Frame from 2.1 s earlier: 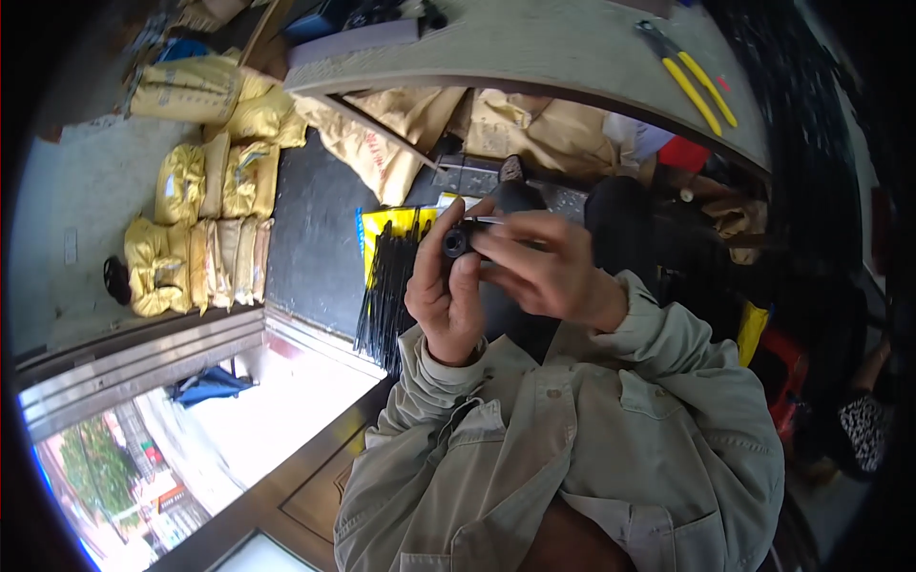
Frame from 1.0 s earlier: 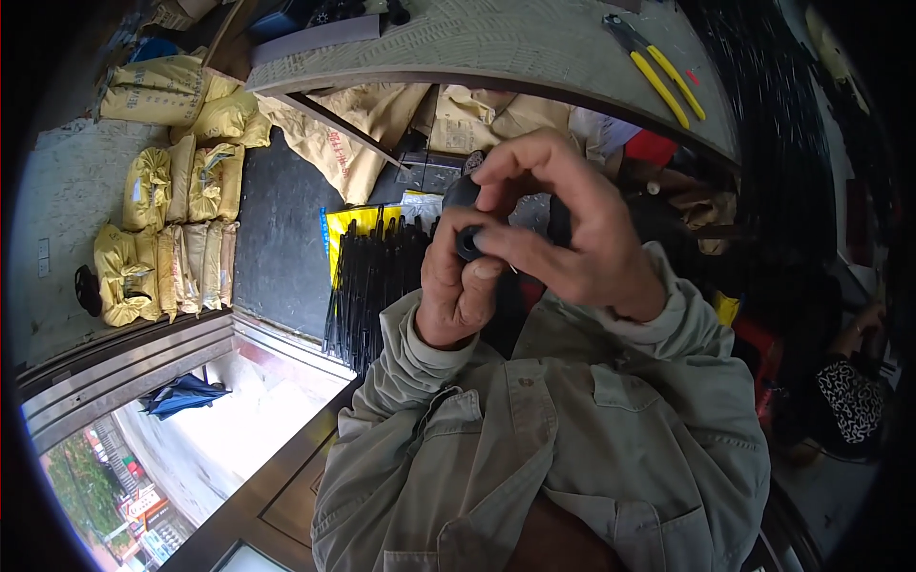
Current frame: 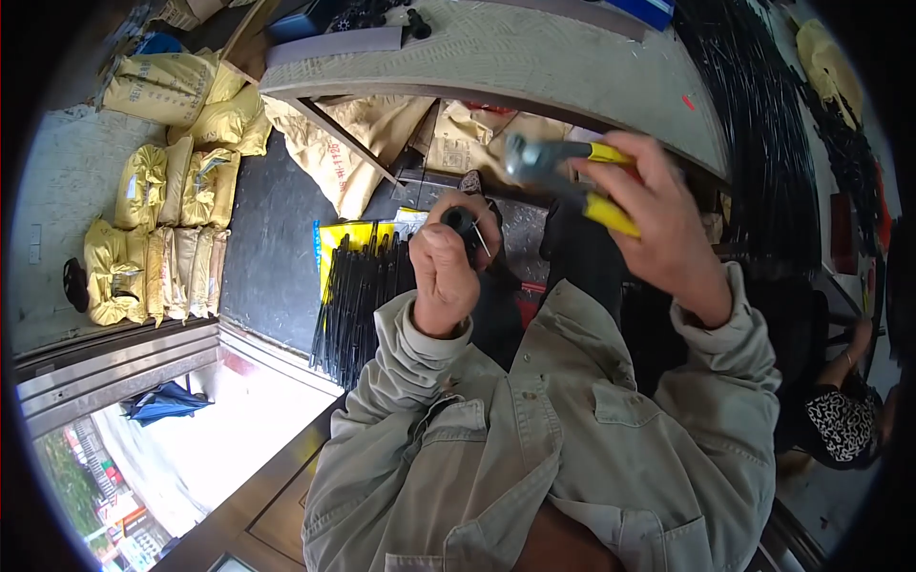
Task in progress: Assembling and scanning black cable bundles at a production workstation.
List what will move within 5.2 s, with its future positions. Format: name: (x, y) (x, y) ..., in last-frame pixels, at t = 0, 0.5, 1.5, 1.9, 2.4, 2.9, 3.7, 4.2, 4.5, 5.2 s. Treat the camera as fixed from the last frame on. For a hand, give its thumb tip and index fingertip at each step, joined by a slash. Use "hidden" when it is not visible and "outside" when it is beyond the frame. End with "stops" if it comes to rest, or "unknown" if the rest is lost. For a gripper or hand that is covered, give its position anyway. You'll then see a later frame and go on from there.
yellow-handled cutting pliers: (584, 174) (585, 233) (620, 335) (623, 331) (606, 278) (558, 260) outside outside outside (687, 205)
black rib bundle with round hub: (458, 225) (471, 236) (520, 323) (526, 314) (504, 289) (476, 260) (430, 205) (417, 200) (431, 223) (537, 252)
left hand: (432, 226)/(489, 222) (449, 248)/(490, 220) (545, 375)/(573, 296) (546, 369)/(580, 286) (549, 340)/(542, 253) (461, 277)/(492, 215) (394, 209)/(460, 194) (385, 203)/(450, 190) (399, 231)/(465, 206) (528, 253)/(565, 213)
right hand: (607, 189)/(593, 169) (598, 212)/(592, 192) (651, 364)/(622, 312) (658, 365)/(610, 295) (619, 295)/(607, 250) (564, 272)/(558, 254) outside outside outside (587, 222)/(605, 207)

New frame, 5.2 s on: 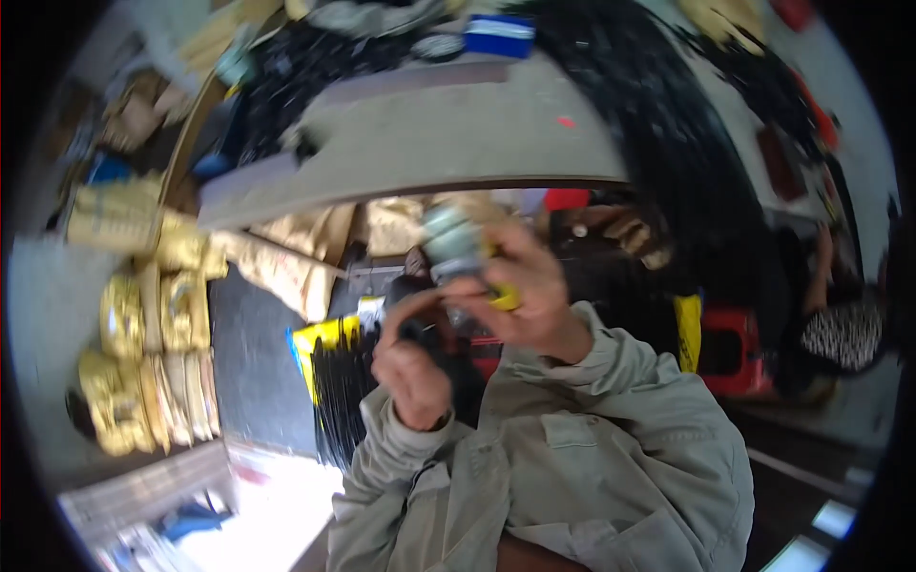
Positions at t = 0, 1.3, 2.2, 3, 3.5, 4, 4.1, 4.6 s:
yellow-handled cutting pliers: (484, 269) (495, 263) (534, 236) (543, 229) (522, 236) (494, 283) (522, 302) (533, 310)
black rib bundle with round hub: (418, 335) (454, 302) (414, 292) (452, 309) (440, 308) (386, 301) (419, 293) (435, 301)
left hand: (401, 341)/(441, 289) (426, 298)/(472, 282) (382, 272)/(436, 267) (366, 286)/(423, 264) (356, 275)/(414, 265) (361, 283)/(385, 269) (443, 287)/(433, 251) (416, 306)/(466, 275)
right hand: (456, 294)/(465, 276) (481, 307)/(493, 285) (534, 243)/(501, 266) (548, 222)/(525, 231) (520, 229)/(495, 245) (499, 317)/(497, 302) (557, 336)/(544, 311) (575, 315)/(553, 296)

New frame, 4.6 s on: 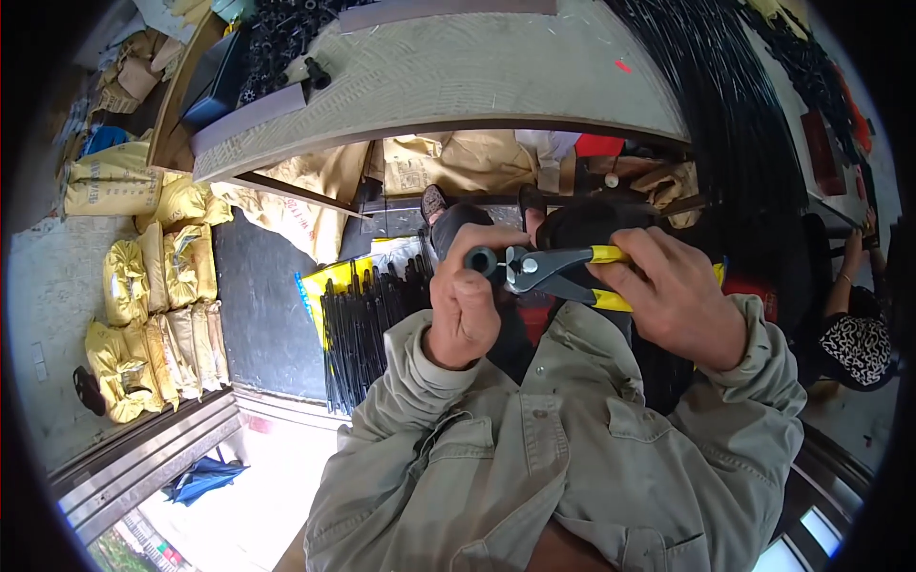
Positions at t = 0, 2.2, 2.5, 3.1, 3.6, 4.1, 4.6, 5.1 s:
yellow-handled cutting pliers: (587, 276) (602, 50) (620, 58) stops
black rib bundle with round hub: (481, 263) hidden (310, 304) hidden hidden hidden hidden hidden
bunch of loose black ribs: hidden hidden hidden hidden (737, 41) (740, 14) hidden hidden
right hand: (631, 286)/(612, 263) (620, 58)/(613, 34) (654, 57)/(651, 38) (700, 51)/(721, 47) (703, 32)/(709, 30) (715, 14)/(716, 13) unknown

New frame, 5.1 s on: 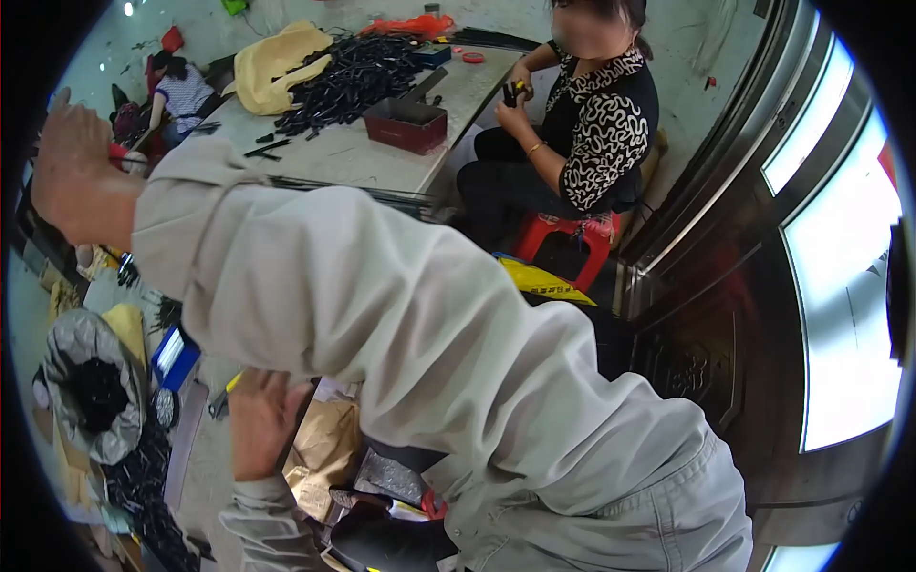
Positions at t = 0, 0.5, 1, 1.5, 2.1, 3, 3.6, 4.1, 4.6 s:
bunch of loose black ribs: (113, 264) (83, 390) (100, 479) (198, 484) (198, 495) (192, 416) (205, 485) (209, 481) (203, 488)
left hand: (289, 398)/(270, 372) (335, 552)/(310, 530) (100, 474)/(108, 441) (164, 469)/(168, 443) (176, 512)/(178, 484) (143, 503)/(162, 465) (180, 475)/(170, 434) (204, 485)/(177, 436) (177, 474)/(171, 447)
right hand: (56, 219)/(66, 182) (108, 412)/(100, 384) (145, 488)/(130, 464) (306, 525)/(299, 522) (287, 512)/(302, 517) (165, 409)/(186, 421) (241, 490)/(235, 482) (228, 481)/(232, 480) (225, 477)/(229, 474)

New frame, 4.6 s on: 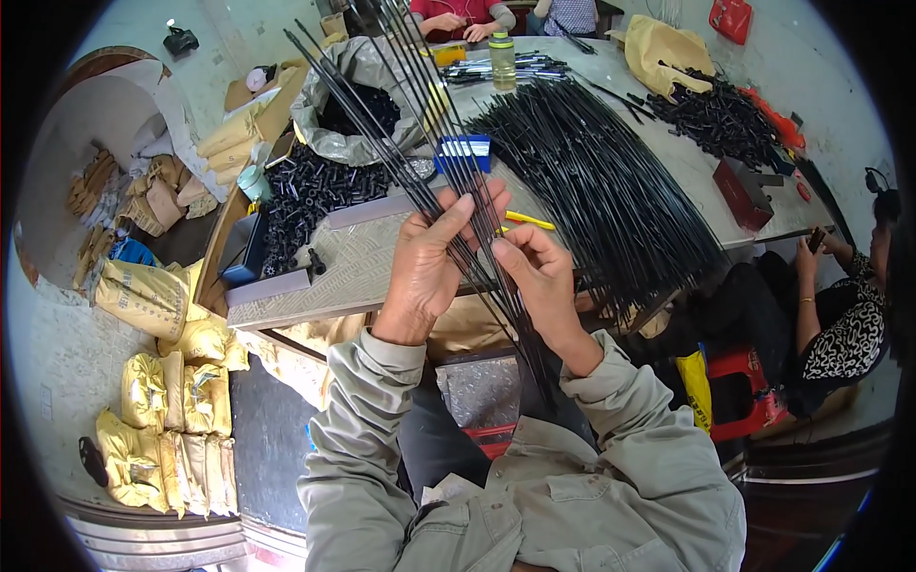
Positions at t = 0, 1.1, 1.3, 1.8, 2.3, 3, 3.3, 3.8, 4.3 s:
bunch of loose black ribs: (465, 229) (443, 236) (471, 247) (455, 316) (429, 320) (416, 275) (429, 266) (425, 278) (439, 250)
left hand: (467, 198)/(481, 182) (444, 198)/(435, 168) (459, 194)/(452, 164) (386, 240)/(387, 208) (378, 251)/(387, 232) (396, 193)/(408, 165) (391, 261)/(395, 209) (443, 308)/(444, 255) (453, 308)/(450, 251)
right hand: (496, 244)/(498, 247) (490, 251)/(488, 246) (474, 276)/(470, 291) (476, 341)/(477, 357) (464, 370)/(466, 380) (438, 362)/(430, 362) (444, 345)/(436, 348) (471, 317)/(471, 302) (447, 188)/(445, 179)

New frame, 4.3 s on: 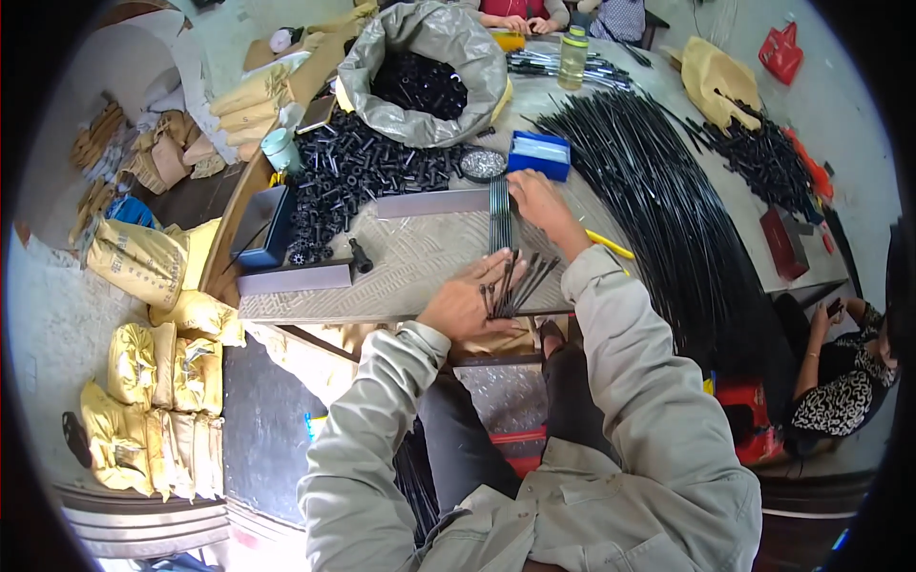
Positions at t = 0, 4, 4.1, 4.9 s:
bunch of loose black ribs: (502, 257) (484, 242) (507, 234) (475, 275)
left hand: (516, 326)/(522, 263) (513, 314)/(521, 250) (513, 316)/(520, 250) (485, 313)/(498, 246)
right hand: (514, 186)/(511, 176) (777, 464)/(779, 443) (779, 478)/(783, 455) (550, 418)/(558, 419)

